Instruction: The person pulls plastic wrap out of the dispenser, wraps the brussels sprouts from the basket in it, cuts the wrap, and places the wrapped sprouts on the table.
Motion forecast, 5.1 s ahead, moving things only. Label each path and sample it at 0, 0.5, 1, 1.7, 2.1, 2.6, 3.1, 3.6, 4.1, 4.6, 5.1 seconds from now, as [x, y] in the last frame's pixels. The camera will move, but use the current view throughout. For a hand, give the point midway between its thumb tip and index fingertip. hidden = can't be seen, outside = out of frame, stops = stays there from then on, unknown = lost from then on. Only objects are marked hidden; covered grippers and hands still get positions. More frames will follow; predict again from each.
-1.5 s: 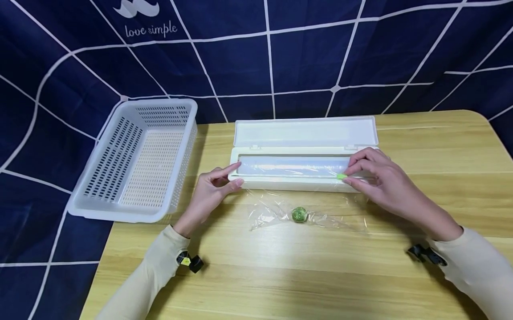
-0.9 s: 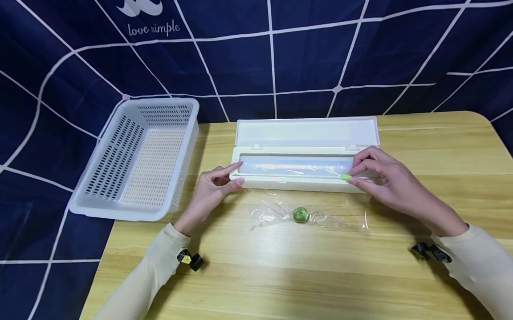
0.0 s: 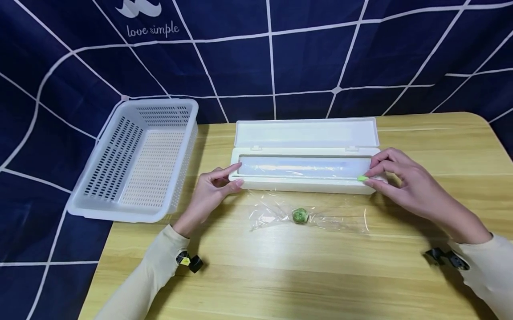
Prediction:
green slide cutter: [362, 179] [368, 179] [371, 179] [380, 179] stops
left hand: [249, 173] [248, 173] [248, 173] [248, 173] [245, 175] [237, 191] [280, 219] [298, 221] [303, 219] [307, 217] [308, 220]
right hand: [378, 182] [383, 183] [386, 183] [396, 182] [397, 182] [395, 183] [347, 214] [321, 224] [310, 222] stops

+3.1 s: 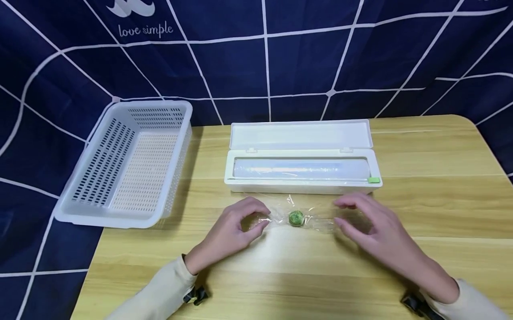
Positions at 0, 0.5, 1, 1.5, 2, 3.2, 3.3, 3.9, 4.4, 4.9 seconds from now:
left hand: [276, 222] [294, 223] [299, 221] [303, 219] [304, 222] [303, 228] stops
right hand: [343, 216] [316, 226] [306, 224] [307, 222] [306, 224] [306, 231] [307, 232] [307, 233] [308, 228] [308, 228]

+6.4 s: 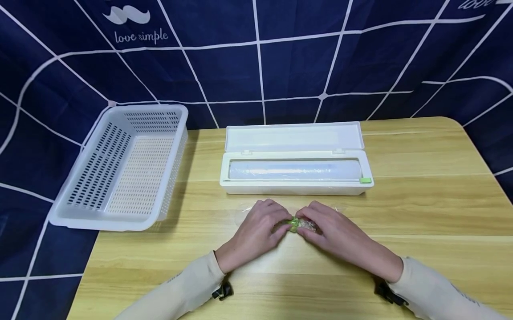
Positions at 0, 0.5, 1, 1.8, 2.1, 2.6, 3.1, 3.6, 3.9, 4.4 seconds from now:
brussels sprout in plastic wrap: [294, 224] [293, 220] [291, 216] [290, 213] [291, 215] [293, 217] [298, 217] [297, 225] [297, 221] [297, 226]
left hand: [301, 225] [301, 223] [297, 216] [293, 216] [293, 217] [293, 221] [299, 217] [303, 222] [307, 226] [309, 227]
right hand: [304, 226] [305, 222] [300, 220] [298, 213] [299, 215] [298, 217] [306, 219] [304, 226] [305, 236] [308, 235]

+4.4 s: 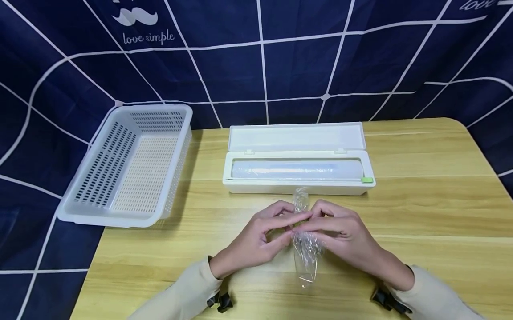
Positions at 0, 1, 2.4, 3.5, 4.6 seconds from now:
left hand: [310, 225] [308, 214] [302, 223] [303, 236] [298, 231]

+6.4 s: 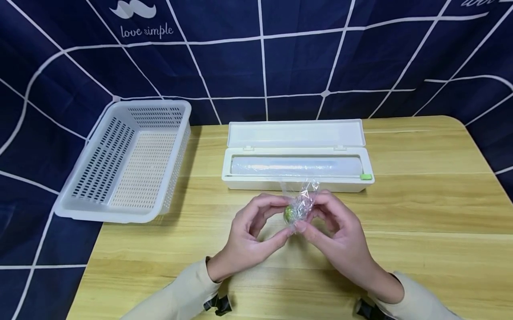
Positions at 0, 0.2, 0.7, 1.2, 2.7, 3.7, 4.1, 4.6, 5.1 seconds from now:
brussels sprout in plastic wrap: [295, 212] [295, 211] [294, 214] [292, 212] [292, 210] [285, 212] [283, 212] [285, 225] [286, 231]
left hand: [297, 219] [300, 214] [303, 216] [301, 214] [301, 223] [298, 213] [297, 214] [297, 225] [296, 234]
right hand: [307, 215] [307, 216] [306, 223] [304, 225] [309, 221] [304, 223] [299, 225] [305, 235] [314, 232]

